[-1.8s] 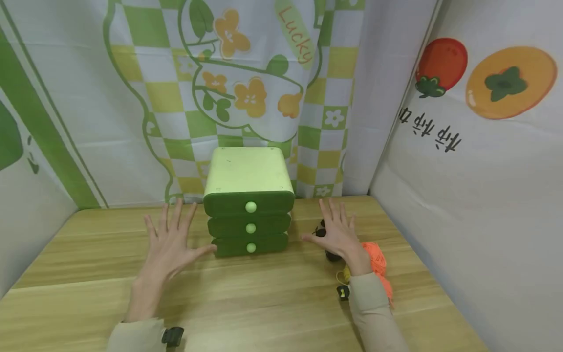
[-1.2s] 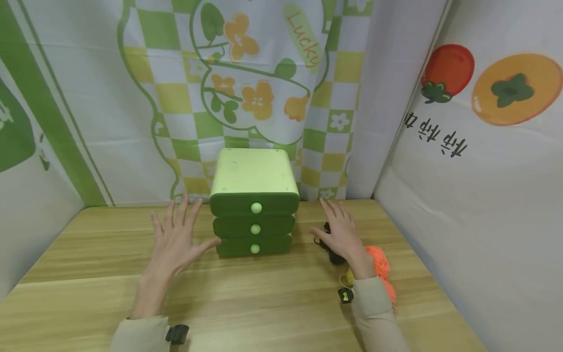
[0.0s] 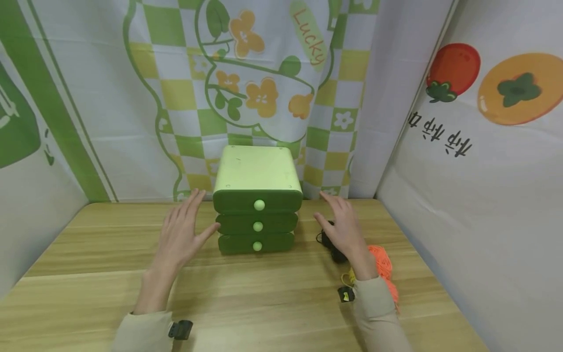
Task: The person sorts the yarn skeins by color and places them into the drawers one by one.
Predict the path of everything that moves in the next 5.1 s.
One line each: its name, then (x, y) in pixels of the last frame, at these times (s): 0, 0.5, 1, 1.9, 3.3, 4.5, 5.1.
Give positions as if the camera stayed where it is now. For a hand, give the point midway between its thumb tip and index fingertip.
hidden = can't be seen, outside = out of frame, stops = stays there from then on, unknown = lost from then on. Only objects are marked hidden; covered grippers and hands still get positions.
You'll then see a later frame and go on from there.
right hand: (309, 202) (307, 200) (297, 202) (271, 216) (254, 209) (247, 214) (248, 222)

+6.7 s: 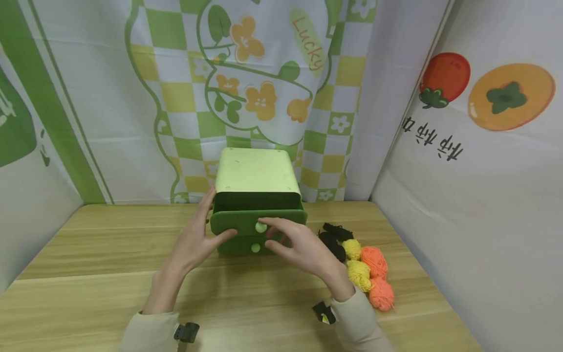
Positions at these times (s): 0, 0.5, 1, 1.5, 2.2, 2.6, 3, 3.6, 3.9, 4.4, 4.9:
right hand: (255, 232) (270, 229) (288, 221) (306, 214) (313, 219) (312, 222) (313, 225) (317, 231) (318, 243) stops

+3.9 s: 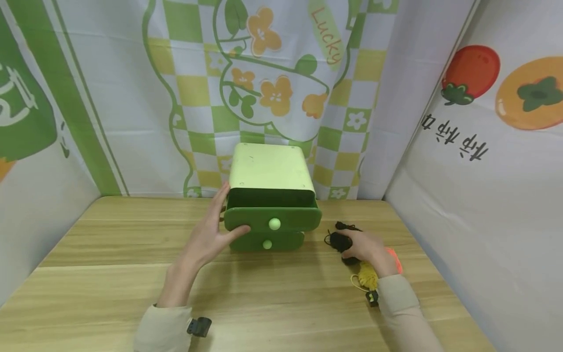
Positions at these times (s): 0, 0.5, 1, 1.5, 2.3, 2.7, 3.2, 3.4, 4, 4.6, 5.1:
thick black yarn skein: (345, 246) (344, 250) (343, 249) (343, 247) (343, 234) (342, 224) (342, 218) (341, 214) (338, 200) (324, 188) (308, 184)
right hand: (330, 241) (330, 245) (329, 242) (329, 240) (329, 228) (328, 221) (328, 214) (327, 211) (325, 198) (312, 188) (297, 185)

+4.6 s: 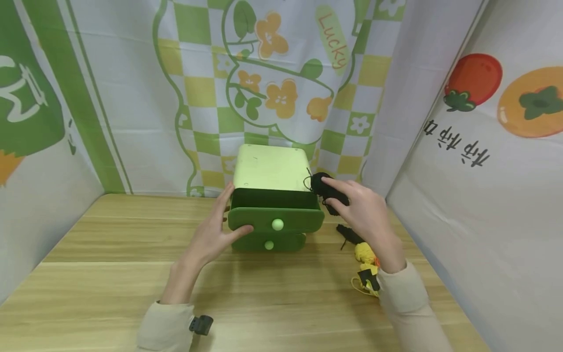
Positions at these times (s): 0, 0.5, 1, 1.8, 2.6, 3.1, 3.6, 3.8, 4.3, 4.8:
thick black yarn skein: (328, 190) (312, 186) (299, 188) (289, 194) hidden hidden hidden hidden hidden hidden
right hand: (315, 190) (301, 186) (290, 190) (284, 194) (292, 195) (313, 195) (325, 199) (329, 203) (335, 210) (340, 219)

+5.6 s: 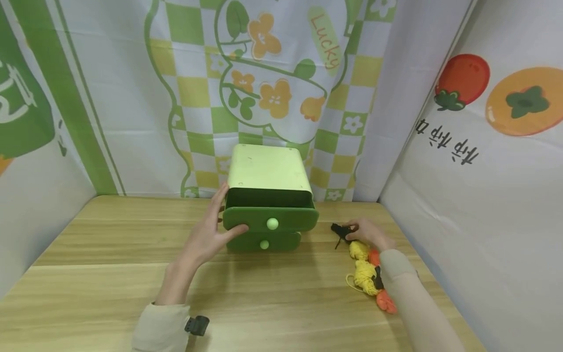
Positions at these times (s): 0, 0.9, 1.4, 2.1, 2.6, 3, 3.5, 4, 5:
thin black yarn skein: (345, 232) (344, 233) (347, 232) (345, 220) (342, 212) (338, 203) (332, 194) (324, 191) (299, 195)
right hand: (335, 229) (334, 230) (336, 229) (334, 218) (331, 209) (328, 201) (320, 195) (314, 192) (291, 196)

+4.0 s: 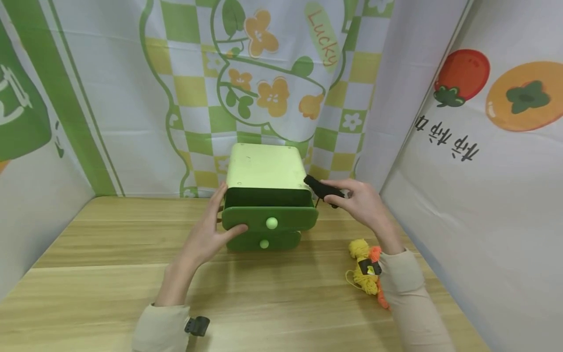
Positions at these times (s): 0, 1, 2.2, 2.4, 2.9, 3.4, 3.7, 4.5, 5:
thin black yarn skein: (323, 190) (298, 194) hidden hidden hidden hidden hidden hidden hidden
right hand: (313, 190) (290, 195) (289, 194) (293, 192) (296, 193) (294, 195) (295, 195) (291, 201) (283, 214)

